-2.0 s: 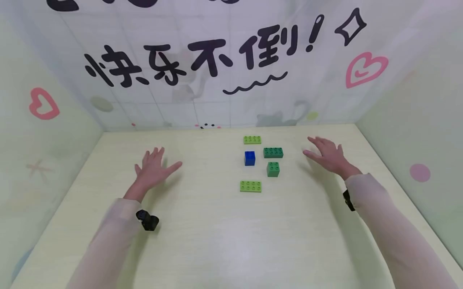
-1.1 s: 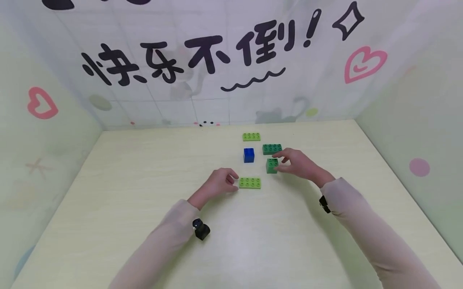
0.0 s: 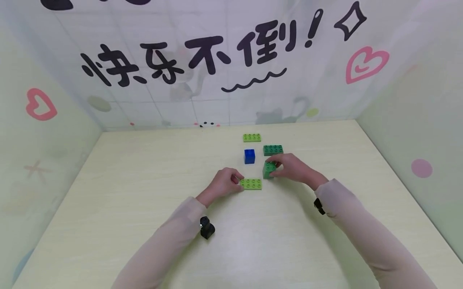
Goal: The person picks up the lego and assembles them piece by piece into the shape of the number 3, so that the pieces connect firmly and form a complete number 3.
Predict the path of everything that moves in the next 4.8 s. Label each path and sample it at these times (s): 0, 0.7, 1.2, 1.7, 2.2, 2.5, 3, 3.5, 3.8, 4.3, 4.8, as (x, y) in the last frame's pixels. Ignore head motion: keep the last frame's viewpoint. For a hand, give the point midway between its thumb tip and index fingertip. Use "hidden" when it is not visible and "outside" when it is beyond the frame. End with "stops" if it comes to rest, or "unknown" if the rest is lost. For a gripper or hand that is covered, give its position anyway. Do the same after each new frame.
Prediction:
green square lego brick: (269, 170) (260, 176) (258, 178) (257, 179) (257, 180) stops
right hand: (261, 168) (252, 175) (249, 178) (249, 179) (248, 179) (247, 179) (247, 180) (260, 160) (267, 150) stops

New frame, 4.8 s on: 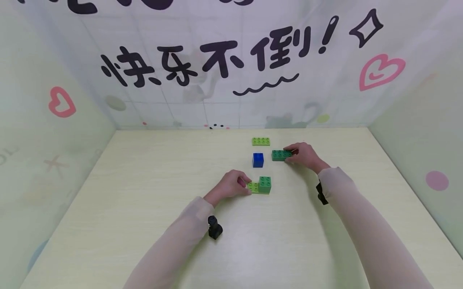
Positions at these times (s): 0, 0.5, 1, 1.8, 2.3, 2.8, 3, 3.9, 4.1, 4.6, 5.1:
dark green long lego brick: (282, 155) (282, 155) (281, 159) (262, 177) stops
right hand: (278, 154) (278, 155) (278, 160) (260, 178) (259, 179) (259, 180) (259, 180) (258, 180) (258, 179) (261, 159) (255, 156)

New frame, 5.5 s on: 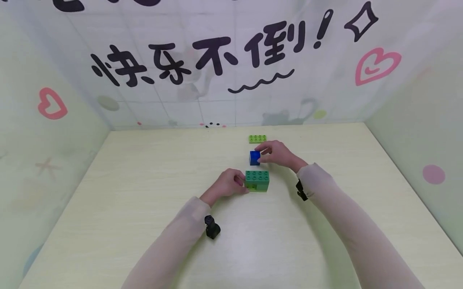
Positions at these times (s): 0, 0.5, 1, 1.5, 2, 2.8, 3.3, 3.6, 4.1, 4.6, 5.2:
blue square lego brick: (255, 158) (256, 157) (262, 157) (265, 159) (265, 166) (265, 170) stops
right hand: (250, 155) (251, 154) (257, 154) (260, 156) (260, 162) (261, 167) stops

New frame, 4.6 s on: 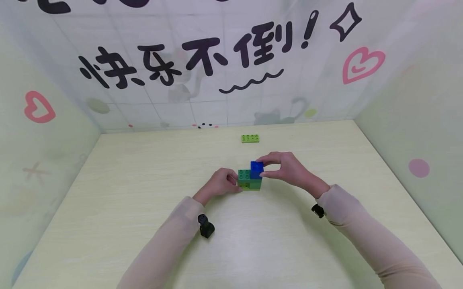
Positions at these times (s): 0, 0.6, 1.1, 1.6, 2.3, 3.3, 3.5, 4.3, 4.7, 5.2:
right hand: (252, 169) (252, 169) (251, 169) (251, 159) (254, 142) (250, 137) stops

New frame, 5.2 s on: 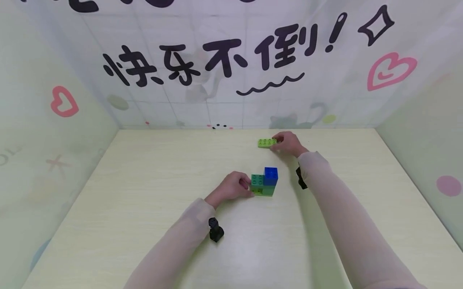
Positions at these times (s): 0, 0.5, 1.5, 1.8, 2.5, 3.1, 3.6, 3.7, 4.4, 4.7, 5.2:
lime green flat lego plate: (268, 143) (273, 142) (272, 144) (270, 148) (267, 163) (266, 168) stops
right hand: (265, 143) (271, 142) (270, 144) (269, 148) (267, 164) (266, 169) stops

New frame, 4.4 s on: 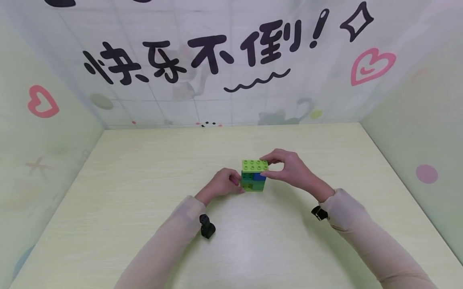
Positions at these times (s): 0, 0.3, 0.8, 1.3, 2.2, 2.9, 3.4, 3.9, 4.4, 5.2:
blue square lego brick: (260, 177) (260, 177) (260, 177) (260, 177) (260, 177) (260, 177) (260, 177) (263, 178) (262, 177) (262, 164)
lime green flat lego plate: (255, 165) (254, 166) (254, 166) (255, 166) (255, 166) (256, 166) (256, 166) (255, 166) (255, 166) (255, 152)
left hand: (236, 186) (237, 186) (236, 186) (237, 186) (236, 186) (236, 182) (233, 181) (239, 179) (238, 179) (240, 169)
right hand: (255, 168) (254, 168) (253, 168) (254, 167) (253, 168) (257, 166) (266, 178) (261, 180) (259, 179) (259, 170)

